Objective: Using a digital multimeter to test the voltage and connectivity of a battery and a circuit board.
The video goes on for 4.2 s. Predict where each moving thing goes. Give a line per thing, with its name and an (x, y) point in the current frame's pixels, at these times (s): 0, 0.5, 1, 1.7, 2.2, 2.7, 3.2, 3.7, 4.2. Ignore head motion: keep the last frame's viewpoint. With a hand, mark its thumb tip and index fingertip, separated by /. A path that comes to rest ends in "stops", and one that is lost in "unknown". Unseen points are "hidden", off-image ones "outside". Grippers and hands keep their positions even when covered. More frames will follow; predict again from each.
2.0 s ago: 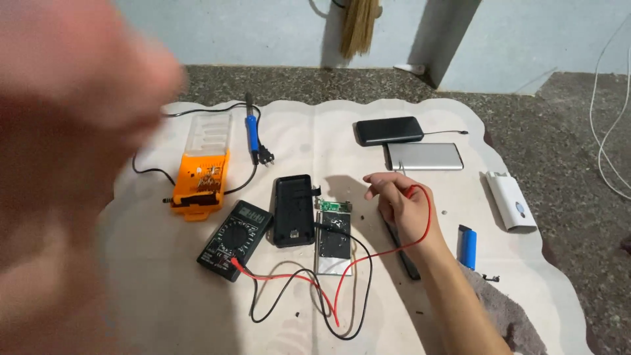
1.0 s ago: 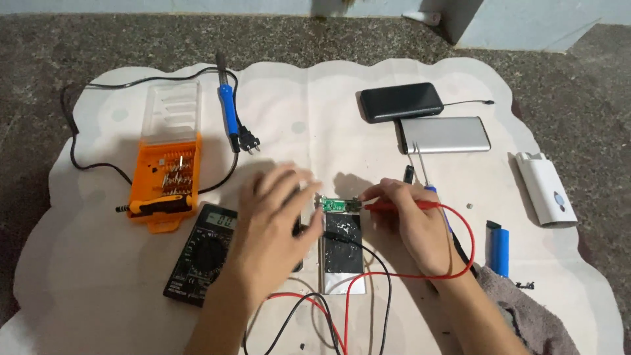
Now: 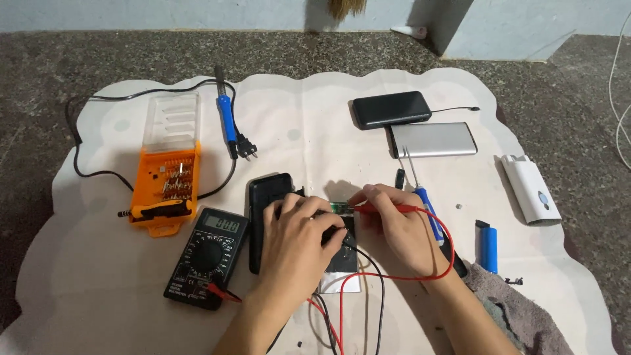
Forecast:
left hand: (345, 231)/(341, 225) (341, 236)/(339, 238) (340, 224)/(339, 222) (334, 229)/(336, 213) (333, 227)/(334, 213) (332, 226)/(333, 215) (331, 225)/(330, 211) (327, 218)/(327, 218) (326, 217)/(322, 221)
right hand: (358, 211)/(359, 193) (365, 199)/(354, 209) (365, 194)/(353, 212) (372, 187)/(361, 218) (362, 192)/(360, 222) (362, 197)/(355, 220) stops

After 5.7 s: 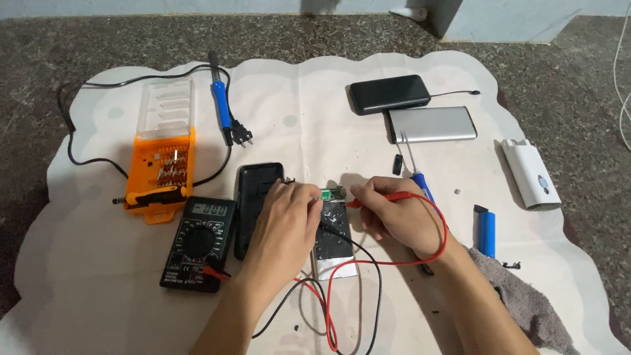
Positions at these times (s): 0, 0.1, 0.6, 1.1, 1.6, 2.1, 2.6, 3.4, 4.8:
flat battery with green circuit board: (334, 234) (333, 233) (332, 233) (331, 235) (333, 236) (331, 235) (330, 235) (330, 235) (315, 221)
black multimeter probe: (329, 229) (328, 228) (327, 231) (324, 230) (328, 234) (325, 234) (325, 233) (324, 232) (283, 258)
left hand: (322, 201)/(321, 201) (326, 199)/(323, 201) (323, 203)/(321, 207) (319, 203)/(320, 205) (327, 208)/(323, 210) (325, 210)/(319, 210) (326, 208)/(325, 200) (324, 208)/(322, 207) (300, 186)/(306, 183)
right hand: (354, 187)/(357, 214) (357, 185)/(360, 213) (357, 188)/(359, 216) (358, 190)/(357, 216) (356, 191)/(358, 217) (355, 192)/(355, 215) (352, 191)/(352, 214) (353, 191)/(353, 214) (359, 179)/(352, 195)

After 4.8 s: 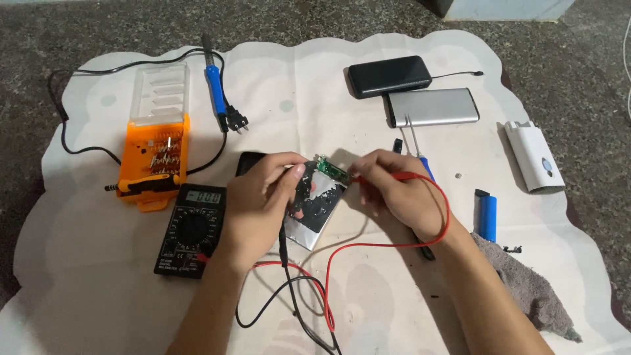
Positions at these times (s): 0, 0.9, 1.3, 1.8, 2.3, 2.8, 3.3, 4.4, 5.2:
red multimeter probe: (385, 177) (405, 153) (397, 160) (403, 156) (405, 154) (406, 154) (408, 153) (404, 160) (401, 170)
flat battery with green circuit board: (315, 204) (320, 206) (355, 231) (358, 229) (354, 230) stops
black multimeter probe: (283, 242) (278, 267) hidden hidden hidden hidden hidden hidden hidden
left hand: (300, 168)/(305, 165) (310, 196)/(306, 175) (345, 222)/(331, 215) (359, 210)/(342, 201) (343, 198)/(333, 205) (336, 197)/(332, 209) (329, 191)/(324, 207) (334, 193)/(335, 192) (338, 223)/(339, 197)
right hand: (360, 161)/(353, 178) (368, 157)/(374, 139) (359, 176)/(363, 153) (368, 168)/(371, 150) (369, 168)/(372, 150) (370, 166)/(371, 150) (372, 165)/(373, 147) (368, 175)/(368, 158) (368, 190)/(365, 174)

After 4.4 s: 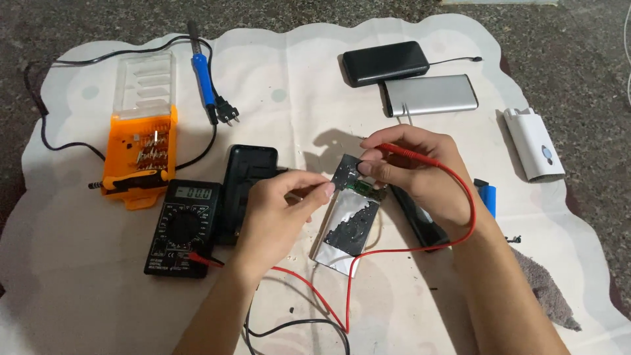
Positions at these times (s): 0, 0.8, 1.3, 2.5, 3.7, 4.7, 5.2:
red multimeter probe: (401, 152) (398, 163) (397, 164) (394, 169) (393, 172) stops
left hand: (329, 187)/(331, 186) (334, 218)/(334, 191) (332, 213)/(333, 216) (333, 220)/(332, 226) (334, 223)/(331, 231) (334, 227)/(329, 223) (334, 227)/(328, 222)
right hand: (364, 168)/(364, 150) (364, 184)/(361, 167) (365, 189)/(362, 171) (360, 194)/(357, 177) (367, 198)/(358, 181) (365, 205)/(355, 179) (366, 206)/(354, 180)

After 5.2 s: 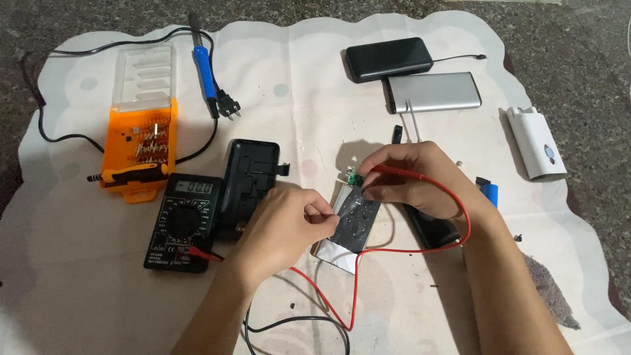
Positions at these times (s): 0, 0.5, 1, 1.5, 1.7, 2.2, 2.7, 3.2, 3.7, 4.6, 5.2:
red multimeter probe: (395, 172) (396, 169) (396, 171) (394, 178) (393, 179) (387, 170) (394, 168) (391, 176) (383, 177) stops
left hand: (336, 224)/(330, 219) (337, 226)/(329, 219) (338, 227)/(330, 221) (339, 223)/(329, 218) (346, 205)/(330, 214) (339, 209)/(345, 178) (339, 205)/(345, 190) (337, 202)/(340, 187) (333, 196)/(337, 190) (332, 205)/(331, 192) (331, 212)/(334, 189)
right hand: (369, 203)/(357, 177) (371, 201)/(358, 174) (366, 201)/(355, 176) (363, 200)/(352, 181) (361, 196)/(350, 181) (351, 198)/(344, 173) (361, 189)/(354, 168) (357, 199)/(345, 178) (352, 200)/(343, 181) (351, 209)/(344, 182) (353, 211)/(342, 186)

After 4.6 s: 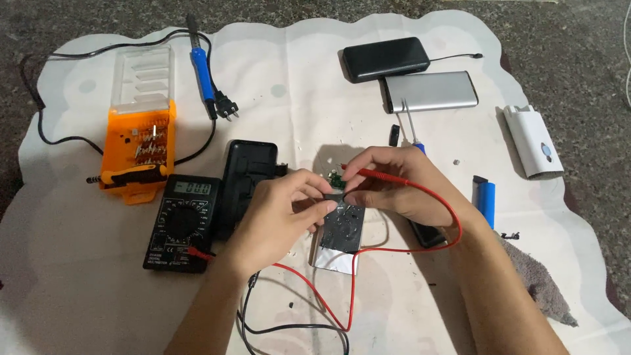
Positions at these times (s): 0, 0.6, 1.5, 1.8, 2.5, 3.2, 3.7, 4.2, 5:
red multimeter probe: (381, 177) (381, 179) (381, 178) (382, 178) (382, 179) (380, 180) (380, 174) (398, 167) (384, 173)
left hand: (329, 204)/(328, 192) (328, 211)/(331, 189) (326, 213)/(332, 188) (327, 213)/(331, 188) (328, 216)/(331, 189) (328, 217)/(331, 188) (331, 215)/(342, 181) (329, 216)/(338, 179) (329, 216)/(337, 191)
right hand: (348, 209)/(341, 182) (350, 211)/(339, 186) (352, 209)/(342, 185) (353, 209)/(344, 184) (353, 208)/(344, 186) (353, 210)/(344, 186) (352, 208)/(346, 176) (362, 194)/(353, 169) (354, 200)/(347, 177)

